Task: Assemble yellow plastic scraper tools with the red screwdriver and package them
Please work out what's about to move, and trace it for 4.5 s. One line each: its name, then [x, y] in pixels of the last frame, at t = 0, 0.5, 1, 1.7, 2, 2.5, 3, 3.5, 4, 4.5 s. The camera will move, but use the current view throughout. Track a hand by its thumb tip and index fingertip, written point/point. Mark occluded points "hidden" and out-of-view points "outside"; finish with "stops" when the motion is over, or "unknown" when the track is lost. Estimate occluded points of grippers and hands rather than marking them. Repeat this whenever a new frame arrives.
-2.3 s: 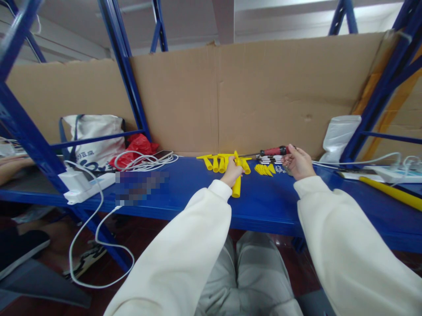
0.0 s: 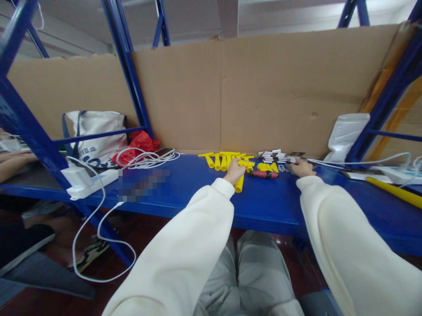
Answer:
assembled yellow scraper: [241, 176] [240, 177] [241, 177] [228, 159] [225, 157] [228, 156] [249, 163] [263, 178] [265, 180] [261, 176]
black and white packaging card: [298, 158] [301, 159] [283, 145] [264, 152] [264, 156] [260, 157] [255, 158] [256, 154] [255, 153] [246, 157]
left hand: [245, 169]/[242, 158] [244, 167]/[239, 159] [245, 170]/[242, 163] [225, 155]/[224, 154] [219, 155]/[219, 154] [223, 154]/[223, 153] [244, 156]/[243, 156] [252, 159]/[253, 157] [250, 151]/[250, 155] [242, 159]/[237, 152]
right hand: [289, 164]/[290, 160] [307, 163]/[307, 156] [290, 153]/[300, 148] [273, 157]/[282, 155] [272, 159]/[279, 157] [271, 162]/[278, 159] [266, 162]/[273, 159] [265, 160]/[273, 157] [264, 159]/[272, 157] [255, 166]/[261, 156]

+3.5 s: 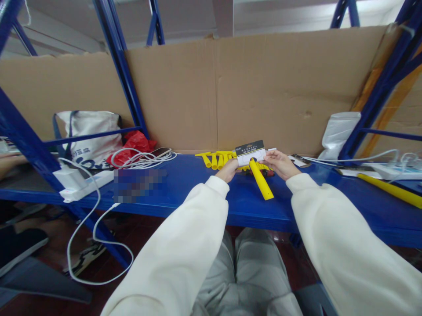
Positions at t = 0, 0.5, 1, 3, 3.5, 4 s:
assembled yellow scraper: [258, 176] [260, 178] [256, 174] [365, 175] [371, 178] [370, 177]
black and white packaging card: [251, 153] [249, 151] [241, 156] [344, 168] [348, 169] [349, 168]
left hand: [247, 158]/[248, 156] [245, 150]/[245, 154] [237, 157]/[232, 151] [240, 158]/[237, 153] stops
right hand: [259, 158]/[267, 156] [259, 157]/[267, 155] [250, 164]/[256, 154] [355, 172]/[351, 171] [365, 176]/[357, 172] [359, 172]/[357, 173]

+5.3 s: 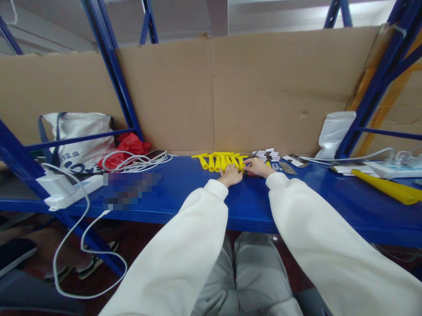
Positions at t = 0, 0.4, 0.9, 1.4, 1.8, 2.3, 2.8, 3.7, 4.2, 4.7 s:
yellow scraper handle: [241, 162] [244, 162] [245, 160] [246, 156] [232, 156] [231, 161] [242, 169] [232, 168] [230, 171] [230, 172]
left hand: [243, 173]/[241, 172] [241, 172]/[239, 170] [241, 173]/[240, 169] [239, 168]/[239, 165] [236, 150]/[239, 155] [232, 155]/[232, 155] [248, 164]/[249, 166] [241, 164]/[240, 161] [242, 168]/[241, 164] [243, 169]/[242, 166]
right hand: [243, 168]/[240, 164] [248, 164]/[246, 162] [252, 160]/[248, 160] [253, 153]/[249, 151] [242, 158]/[237, 157] [237, 166]/[232, 166] [253, 150]/[253, 144] [245, 157]/[243, 164] [279, 160]/[278, 160] [281, 165]/[293, 165]

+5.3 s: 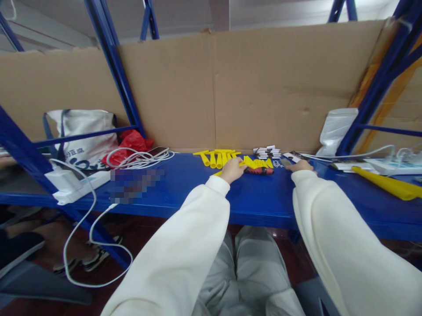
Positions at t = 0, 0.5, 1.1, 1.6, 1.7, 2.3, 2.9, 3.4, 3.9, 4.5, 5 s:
metal scraper blade: [288, 165] [288, 164] [249, 158] [250, 157] [250, 157] [250, 155] [251, 158] [251, 159] [261, 164] stops
left hand: [244, 165]/[243, 162] [244, 165]/[244, 163] [245, 166]/[243, 162] [244, 164]/[243, 159] [243, 164]/[243, 159] [243, 162]/[243, 158] [244, 164]/[249, 158] [245, 164]/[250, 158] [252, 166]/[257, 161] [252, 167]/[259, 162] [251, 165]/[256, 159]
right hand: [285, 168]/[292, 165] [288, 158]/[292, 159] [256, 159]/[259, 162] [250, 163]/[256, 168] [250, 163]/[256, 167] [250, 160]/[256, 165] [251, 162]/[255, 164] [251, 162]/[256, 164] [253, 158]/[255, 161] [254, 157]/[257, 161] [262, 166]/[259, 169]

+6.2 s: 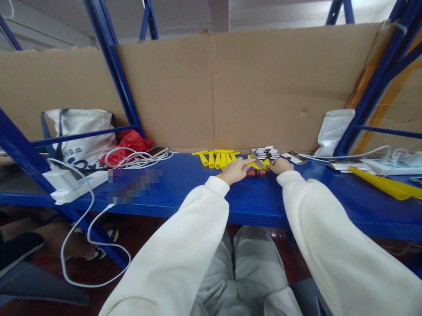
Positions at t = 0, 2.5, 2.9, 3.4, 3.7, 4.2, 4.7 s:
small yellow clamp plate: [271, 164] [275, 157] [267, 154] [255, 158] [253, 160] [253, 161] [251, 159]
right hand: [267, 166]/[270, 169] [276, 152]/[269, 152] [264, 153]/[264, 151] [253, 156]/[254, 158] [251, 159]/[252, 160] [251, 160]/[255, 161] [248, 157]/[252, 161]

